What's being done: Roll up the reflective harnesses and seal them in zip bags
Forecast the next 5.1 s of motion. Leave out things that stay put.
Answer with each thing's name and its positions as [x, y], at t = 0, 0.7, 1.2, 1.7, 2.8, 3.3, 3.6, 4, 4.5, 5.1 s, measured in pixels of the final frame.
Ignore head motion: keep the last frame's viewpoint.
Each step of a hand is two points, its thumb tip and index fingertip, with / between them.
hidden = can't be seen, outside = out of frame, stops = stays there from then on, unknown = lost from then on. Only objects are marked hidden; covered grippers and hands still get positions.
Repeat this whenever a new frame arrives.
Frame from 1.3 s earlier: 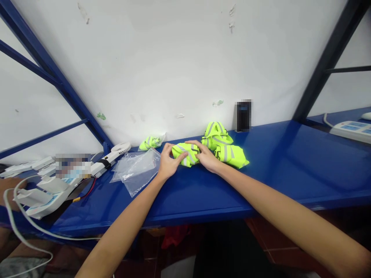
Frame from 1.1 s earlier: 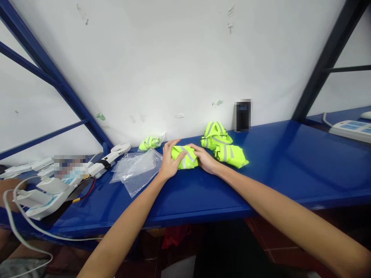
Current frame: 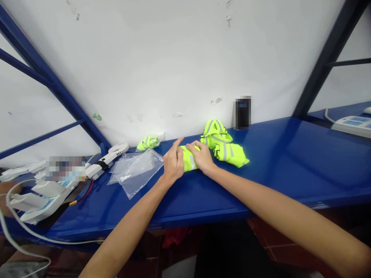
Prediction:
neon yellow reflective harness: [188, 158] [194, 152] [190, 156] [190, 157] [162, 163] [164, 175] [162, 183] [168, 186] [170, 184] [172, 183]
clear plastic zip bag: [141, 172] [162, 159] [157, 169] [157, 167] [163, 165] [169, 174] [169, 182] [172, 184] [175, 182] [176, 180]
left hand: [179, 148]/[181, 137] [181, 164]/[171, 136] [194, 168]/[196, 145] [196, 169]/[194, 144] [193, 172]/[199, 148] [197, 175]/[199, 148] [181, 152]/[183, 159] [183, 162]/[181, 166] [183, 157]/[184, 159] [183, 156]/[181, 156]
right hand: [187, 144]/[189, 151] [194, 137]/[200, 144] [190, 142]/[196, 149] [191, 144]/[195, 150] [186, 166]/[180, 160] [184, 156]/[178, 164] [184, 166]/[183, 173] [184, 169]/[183, 156] [185, 163]/[187, 166] [186, 158]/[187, 163]

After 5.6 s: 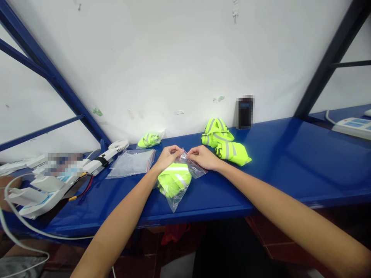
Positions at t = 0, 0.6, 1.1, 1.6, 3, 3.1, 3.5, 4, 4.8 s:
neon yellow reflective harness: [174, 179] [177, 181] [177, 181] [177, 181] [172, 135] stops
clear plastic zip bag: [178, 177] [180, 178] [180, 178] [181, 178] [175, 135] stops
neon yellow reflective harness: [234, 153] [234, 153] [234, 153] [234, 153] [234, 153] [234, 153] [232, 152] [190, 162] [189, 172]
left hand: [186, 151]/[182, 155] [189, 154]/[187, 156] [188, 153]/[186, 156] [186, 154]/[182, 156] [162, 143]/[163, 149] [165, 144]/[165, 149] [182, 154]/[182, 158] [186, 163]/[188, 152] [179, 149]/[179, 149]
right hand: [189, 157]/[188, 161] [187, 156]/[186, 159] [189, 156]/[187, 160] [190, 157]/[193, 163] [181, 133]/[183, 132] [182, 134]/[186, 130] [233, 144]/[232, 144] [196, 167]/[189, 155] [197, 154]/[199, 158]

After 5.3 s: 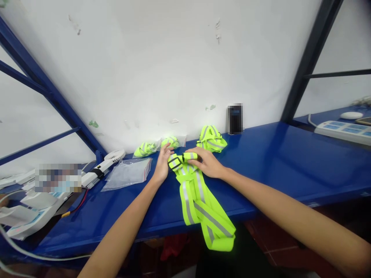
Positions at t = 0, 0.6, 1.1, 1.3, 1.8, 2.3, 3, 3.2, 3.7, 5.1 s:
neon yellow reflective harness: [197, 195] [196, 194] [204, 194] [200, 194] [194, 203] [190, 208] [184, 202] [184, 202] [184, 204] [179, 198]
right hand: [190, 160]/[185, 154] [194, 150]/[193, 151] unknown

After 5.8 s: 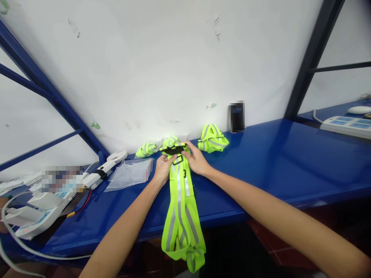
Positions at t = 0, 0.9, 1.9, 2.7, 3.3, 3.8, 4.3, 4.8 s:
left hand: [178, 156]/[176, 152] [174, 154]/[172, 148] [180, 161]/[174, 150] [174, 158]/[164, 143] [179, 157]/[177, 150] [183, 163]/[182, 156] [182, 162]/[165, 142] [182, 163]/[167, 142]
right hand: [184, 152]/[179, 143] [182, 157]/[181, 142] [184, 155]/[181, 143] [185, 152]/[181, 141] [182, 152]/[182, 146] [181, 158]/[178, 145] [182, 160]/[180, 142] [181, 156]/[180, 144]

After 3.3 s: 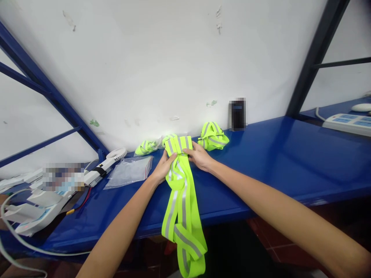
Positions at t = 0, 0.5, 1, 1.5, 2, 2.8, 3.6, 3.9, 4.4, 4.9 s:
neon yellow reflective harness: [183, 197] [182, 199] [182, 198] [181, 199] [181, 191] [177, 180] [178, 176] [178, 175] [180, 170] [182, 167]
left hand: [179, 155]/[177, 147] [183, 160]/[182, 154] [181, 160]/[164, 140] [182, 161]/[166, 140] [182, 159]/[185, 155] [169, 149]/[175, 146] [171, 151]/[175, 145] [175, 155]/[174, 147] [180, 156]/[181, 152] [175, 149]/[174, 142]
right hand: [181, 150]/[182, 143] [181, 156]/[178, 143] [181, 157]/[180, 139] [181, 153]/[179, 142] [183, 149]/[182, 140] [184, 153]/[181, 134] [182, 151]/[182, 134] [182, 154]/[179, 141] [184, 149]/[184, 140] [186, 147]/[184, 139]

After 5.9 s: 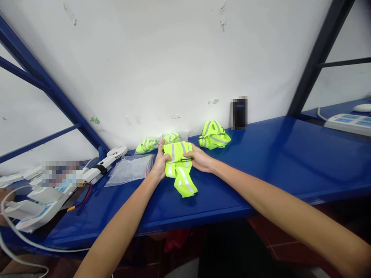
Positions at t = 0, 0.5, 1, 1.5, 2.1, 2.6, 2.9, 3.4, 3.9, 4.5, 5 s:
neon yellow reflective harness: [180, 163] [180, 163] [179, 159] [181, 153] [179, 155] [182, 155] [184, 157] [184, 146] [181, 152] [184, 151] [185, 150]
left hand: [171, 159]/[165, 140] [171, 159]/[168, 150] [175, 158]/[170, 145] [178, 153]/[183, 149] [176, 152]/[182, 147] [178, 151]/[182, 147] [180, 153]/[183, 148] [186, 157]/[183, 149] [183, 162]/[181, 149] [186, 153]/[182, 154] [154, 147]/[149, 151]
right hand: [183, 154]/[182, 144] [181, 153]/[187, 136] [182, 153]/[182, 141] [185, 151]/[182, 141] [184, 153]/[181, 148] [187, 148]/[186, 143] [184, 154]/[181, 146] [186, 150]/[185, 138] [187, 157]/[180, 142] [183, 164]/[180, 146] [184, 152]/[186, 141]

